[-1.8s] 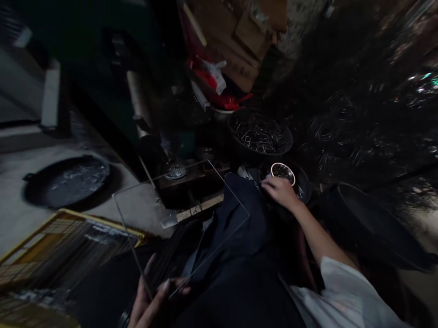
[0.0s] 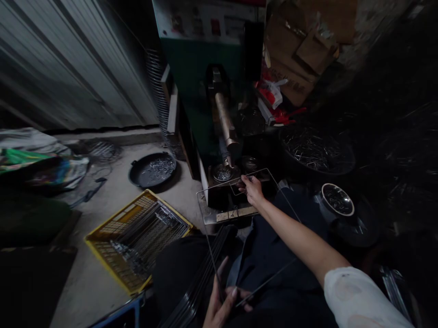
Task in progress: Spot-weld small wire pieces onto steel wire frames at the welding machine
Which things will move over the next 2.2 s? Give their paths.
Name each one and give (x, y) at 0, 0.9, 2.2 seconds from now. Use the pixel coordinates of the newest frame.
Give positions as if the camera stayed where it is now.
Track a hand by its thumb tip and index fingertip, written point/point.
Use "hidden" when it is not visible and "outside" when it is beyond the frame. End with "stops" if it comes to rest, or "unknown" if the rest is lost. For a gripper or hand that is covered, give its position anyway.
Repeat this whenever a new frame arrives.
rectangular steel wire frame: (250, 231) (252, 223) (252, 216)
small U-shaped wire piece: (239, 188) (239, 181) (241, 175)
left hand: (233, 286)/(222, 260) (236, 281)/(232, 255) (245, 274)/(240, 248)
right hand: (240, 174)/(244, 178) (242, 167)/(246, 170) (245, 160)/(248, 164)

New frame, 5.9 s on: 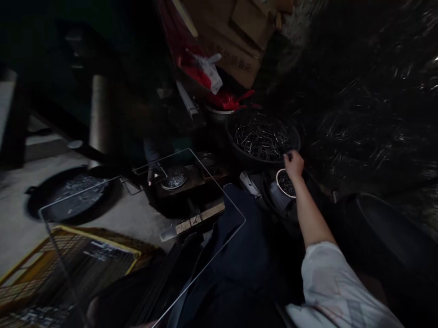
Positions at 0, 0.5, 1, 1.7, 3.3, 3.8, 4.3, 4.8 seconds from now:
rectangular steel wire frame: hidden hidden (153, 228) (163, 234) (155, 229) (117, 277) (161, 239) (162, 237)
small U-shaped wire piece: hidden hidden (136, 180) (133, 190) (127, 184) (63, 231) (107, 206) (132, 191)
straight steel wire rod: hidden hidden hidden (164, 223) (158, 216) (167, 218) (175, 220) (165, 224)
right hand: (284, 157)/(284, 156) (265, 158)/(265, 157) (277, 202)/(276, 200) (206, 281)/(174, 258) (205, 267)/(170, 256) unknown

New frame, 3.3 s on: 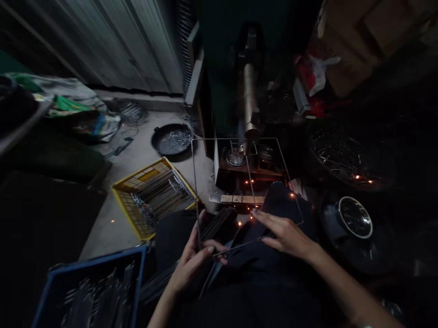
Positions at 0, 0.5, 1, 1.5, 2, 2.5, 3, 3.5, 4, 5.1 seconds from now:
rectangular steel wire frame: (246, 189) (233, 205) (249, 198) (246, 197) (251, 198) (251, 197) (252, 197) (253, 195) (253, 186) (253, 187)
small U-shaped wire piece: (244, 149) (226, 162) (236, 158) (242, 155) (246, 153) stops
straight steel wire rod: (250, 180) (253, 185) (256, 190) (249, 189) (253, 187) stops
left hand: (214, 243)/(202, 215) (204, 266)/(208, 215) (207, 257)/(202, 218) (210, 250)/(199, 222) (213, 250)/(202, 221) (214, 245)/(204, 218) (214, 244)/(205, 216) (214, 240)/(204, 213) (216, 243)/(206, 211) (218, 239)/(206, 208)

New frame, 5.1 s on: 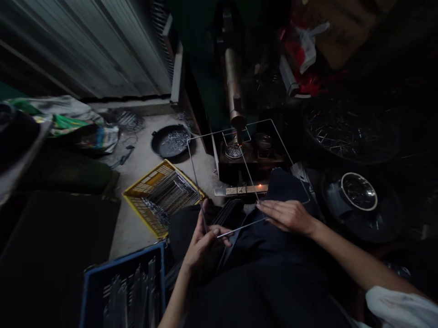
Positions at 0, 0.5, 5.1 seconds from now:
rectangular steel wire frame: (246, 173) (228, 129) (256, 182)
small U-shaped wire piece: (236, 138) (214, 91) hidden
straight steel wire rod: (248, 171) (230, 125) hidden
left hand: (218, 226)/(205, 200) (203, 167)/(193, 148) (240, 195)/(233, 194)
right hand: (267, 216)/(257, 204) (248, 155)/(249, 150) (353, 178)/(356, 180)

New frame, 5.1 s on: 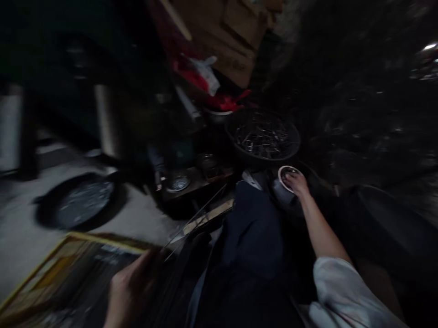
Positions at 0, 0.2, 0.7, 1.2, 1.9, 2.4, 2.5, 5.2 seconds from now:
rectangular steel wire frame: (192, 223) (188, 215) (145, 231) (140, 234) (129, 237) (127, 234) (134, 229) (172, 202)
short metal pin: (287, 177) (241, 186) (168, 202) (160, 200) (150, 198) (155, 195) (160, 190) hidden
left hand: (167, 257)/(164, 254) (155, 255)/(158, 258) (113, 281)/(124, 277) (111, 292)/(122, 289) (100, 292)/(111, 286) (99, 289)/(111, 286) (106, 278)/(117, 278) (151, 245)/(148, 247)
right hand: (283, 174)/(286, 174) (241, 186)/(243, 185) (164, 199)/(176, 199) (155, 202)/(169, 199) (145, 200)/(162, 197) (151, 196)/(162, 195) (156, 191)/(168, 190) (253, 175)/(250, 173)

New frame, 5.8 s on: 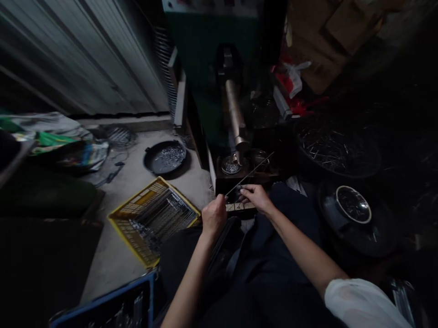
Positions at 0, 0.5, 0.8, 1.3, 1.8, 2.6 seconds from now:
rectangular steel wire frame: (248, 175) (246, 168) (247, 164) (246, 159) (246, 155) (251, 154)
short metal pin: (240, 188) (237, 181) (240, 178) (240, 172) (240, 169) (244, 164)
left hand: (224, 199)/(224, 205) (225, 194)/(226, 200) (226, 192)/(227, 198) (227, 187)/(228, 193) (227, 185)/(228, 192) (231, 175)/(231, 181)
right hand: (238, 190)/(238, 189) (238, 181)/(240, 183) (240, 178)/(241, 180) (240, 172)/(241, 173) (239, 170)/(241, 170) (245, 164)/(245, 169)

